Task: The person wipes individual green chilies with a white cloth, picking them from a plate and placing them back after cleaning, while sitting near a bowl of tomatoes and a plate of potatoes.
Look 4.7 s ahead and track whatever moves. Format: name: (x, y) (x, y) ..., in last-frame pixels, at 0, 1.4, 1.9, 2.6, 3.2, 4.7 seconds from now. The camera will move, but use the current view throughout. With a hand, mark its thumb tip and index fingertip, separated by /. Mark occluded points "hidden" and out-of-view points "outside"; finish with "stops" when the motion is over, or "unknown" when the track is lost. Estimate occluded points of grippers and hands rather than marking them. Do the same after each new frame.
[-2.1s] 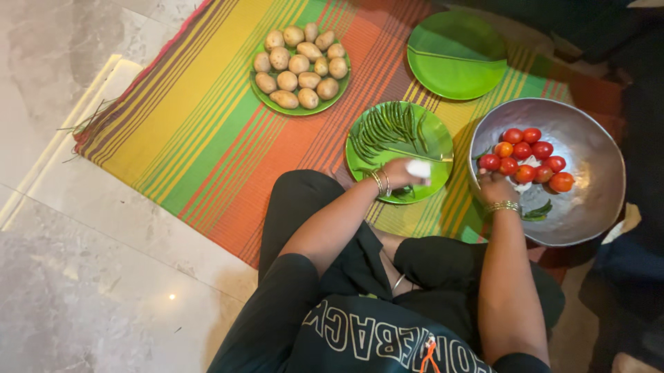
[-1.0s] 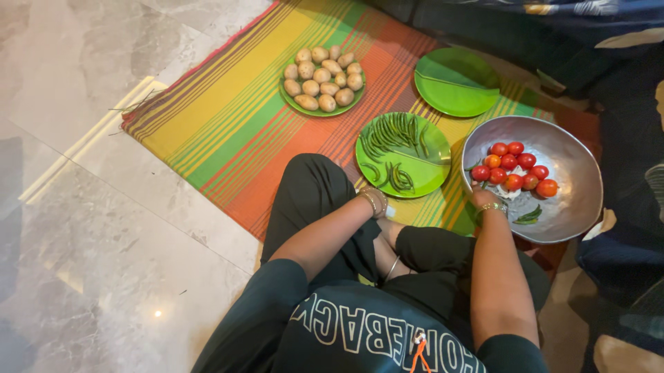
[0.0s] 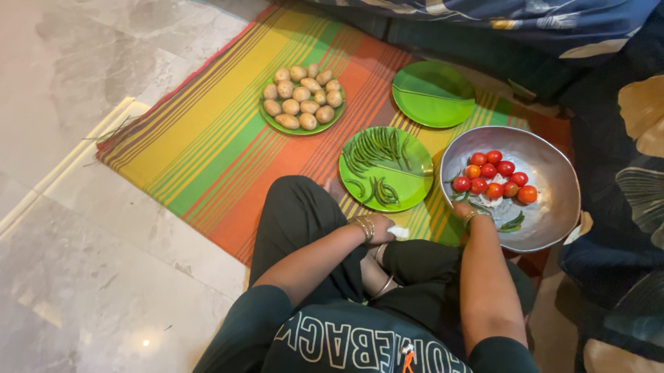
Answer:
white cloth: (398, 232) (381, 171) (379, 166) (393, 183) (393, 184) (390, 190)
left hand: (392, 238)/(390, 232) (380, 164)/(385, 167) (383, 160)/(383, 162) (387, 162)/(392, 176) (396, 172)/(400, 174) (394, 179)/(393, 183)
right hand: (445, 198)/(450, 200) (443, 186)/(445, 192) (452, 179)/(453, 174) (401, 161)/(401, 157) (403, 164)/(402, 159) (404, 167)/(403, 164)

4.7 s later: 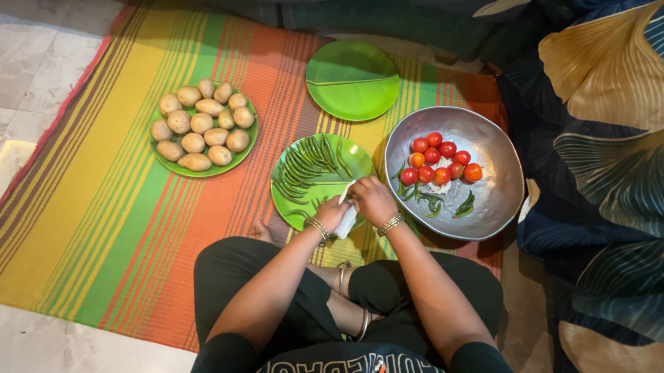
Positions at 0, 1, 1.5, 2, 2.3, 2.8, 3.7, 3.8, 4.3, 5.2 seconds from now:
white cloth: (347, 214) (336, 188) (338, 192) (317, 182) (343, 213) (343, 210) (340, 187) (338, 187) (334, 191) (345, 202)
green chili: hidden hidden hidden (330, 212) hidden hidden hidden hidden hidden (376, 179)
left hand: (348, 202)/(348, 204) (332, 186)/(337, 191) (330, 186)/(335, 197) (309, 173)/(318, 184) (342, 191)/(348, 201) (347, 194)/(353, 198) (338, 186)/(342, 193) (334, 183)/(338, 194) (324, 180)/(329, 190) (342, 191)/(345, 197)
right hand: (355, 198)/(352, 194) (339, 210)/(344, 207) (335, 237)/(339, 230) (340, 229)/(340, 225) (349, 202)/(353, 198) (356, 194)/(361, 190) (341, 222)/(343, 217) (340, 226)/(341, 221) (340, 231)/(341, 226) (380, 179)/(383, 177)

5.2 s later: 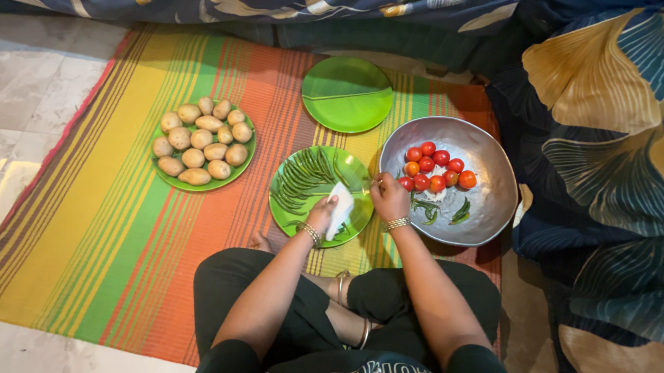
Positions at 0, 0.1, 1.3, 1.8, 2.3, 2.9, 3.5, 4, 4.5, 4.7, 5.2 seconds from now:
white cloth: (339, 208) (339, 209) (336, 203) (327, 195) (330, 196) (328, 201) (327, 202) (327, 203) (338, 212) (334, 210) (337, 215)
green chili: (367, 184) (348, 192) (331, 229) (352, 211) (357, 220) (343, 218) (343, 218) (343, 218) hidden hidden hidden
left hand: (336, 198)/(340, 203) (331, 195)/(338, 198) (332, 193)/(336, 204) (316, 185)/(324, 194) (320, 187)/(327, 198) (317, 188)/(324, 197) (318, 189)/(324, 195) (316, 190)/(324, 196) (315, 193)/(334, 199) (321, 193)/(334, 201) (336, 202)/(343, 212)
right hand: (371, 185)/(374, 182) (354, 196)/(356, 192) (343, 235)/(340, 231) (363, 212)/(363, 211) (363, 224)/(365, 220) (407, 178)/(407, 177) (385, 188)/(394, 200) (384, 205)/(390, 197) (338, 210)/(341, 205) (342, 214)/(340, 209) (335, 218)/(341, 214)

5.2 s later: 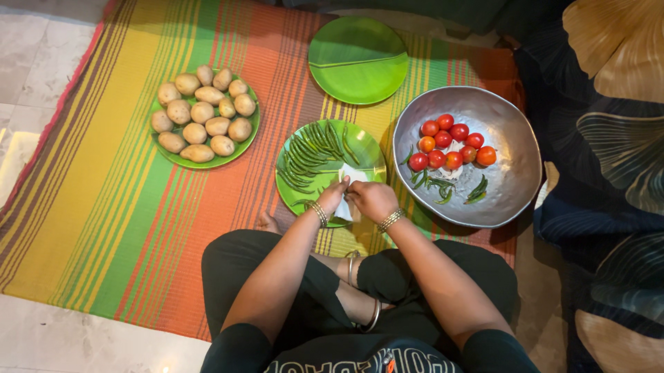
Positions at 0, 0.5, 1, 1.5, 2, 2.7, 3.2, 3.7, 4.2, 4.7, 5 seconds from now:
white cloth: (349, 191) (349, 208) (348, 206) (343, 181) (352, 188) (355, 191) (350, 187) (350, 172) (346, 176) stops
light green chili: (343, 184) hidden hidden hidden hidden (361, 172) (360, 162) (358, 167) (349, 165) (343, 167) (344, 168)
left hand: (347, 178)/(354, 187) (349, 183)/(354, 196) (348, 193)/(350, 194) (336, 177)/(340, 183) (351, 179)/(356, 182) (356, 181)/(360, 184) (346, 175)/(351, 175) (350, 172)/(356, 171) (347, 167)/(353, 171) (342, 164)/(347, 165) (341, 163)/(347, 163)
right hand: (347, 197)/(353, 193) (353, 194)/(357, 191) (351, 204)/(355, 200) (347, 217)/(346, 215) (356, 181)/(362, 180) (368, 172)/(374, 173) (369, 164)/(373, 163) (351, 184)/(353, 178) (351, 187)/(352, 184) (355, 188)/(354, 186) (346, 188)/(356, 186)

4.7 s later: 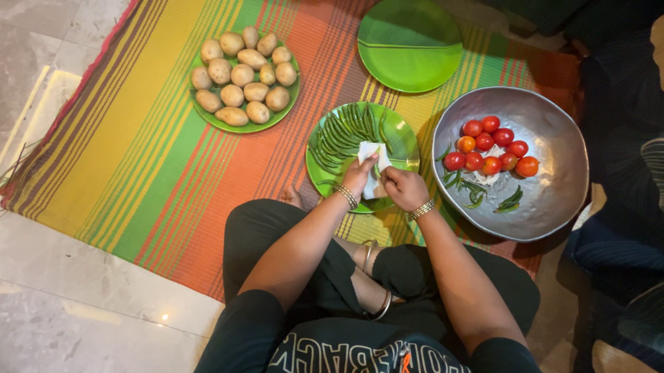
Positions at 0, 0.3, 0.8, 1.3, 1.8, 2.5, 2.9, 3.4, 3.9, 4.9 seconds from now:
white cloth: (373, 167) (374, 163) (376, 167) (368, 181) (358, 198) (366, 262) (359, 306) outside (389, 355) (377, 205)
light green chili: (377, 159) (378, 159) (406, 165) (518, 191) hidden hidden hidden outside (483, 309) (497, 186)
left hand: (374, 155)/(378, 158) (374, 154)/(379, 155) (370, 152)/(380, 157) (359, 159)/(369, 157) (355, 189)/(356, 176) (357, 256)/(363, 237) (339, 298)/(358, 276) (404, 370)/(429, 361) (383, 343)/(402, 335) (362, 201)/(369, 189)
right hand: (386, 181)/(385, 179) (377, 180)/(387, 179) (395, 170)/(404, 170) (512, 196)/(506, 201) (503, 234)/(492, 234) (489, 246)/(491, 235) (509, 311)/(529, 300) outside (482, 325)/(487, 318) (504, 203)/(519, 212)

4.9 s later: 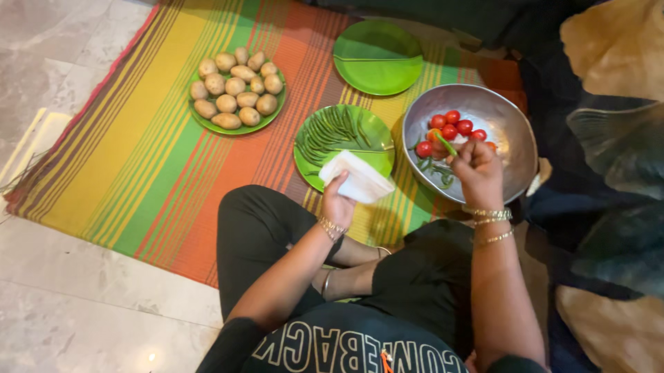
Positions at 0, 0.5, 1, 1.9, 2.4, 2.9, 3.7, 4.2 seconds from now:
white cloth: (357, 178) (349, 162) (362, 169) (368, 169) (369, 166) (373, 163) (371, 176) (378, 183)
light green chili: (445, 144) (392, 166) (400, 163) (414, 155) (397, 161) hidden hidden hidden
left hand: (343, 174)/(349, 167) (329, 154)/(339, 149) (347, 160)/(349, 154) (360, 165)/(365, 163) (356, 163)/(366, 163) (366, 170)/(373, 174) (365, 170)/(370, 169) (371, 182)/(372, 176)
right hand: (453, 158)/(464, 162) (386, 178)/(384, 174) (374, 178)/(377, 175) (406, 149)/(401, 158) (386, 161)/(389, 163) (365, 182)/(366, 158) (392, 160)/(385, 161) (384, 178)/(382, 170)

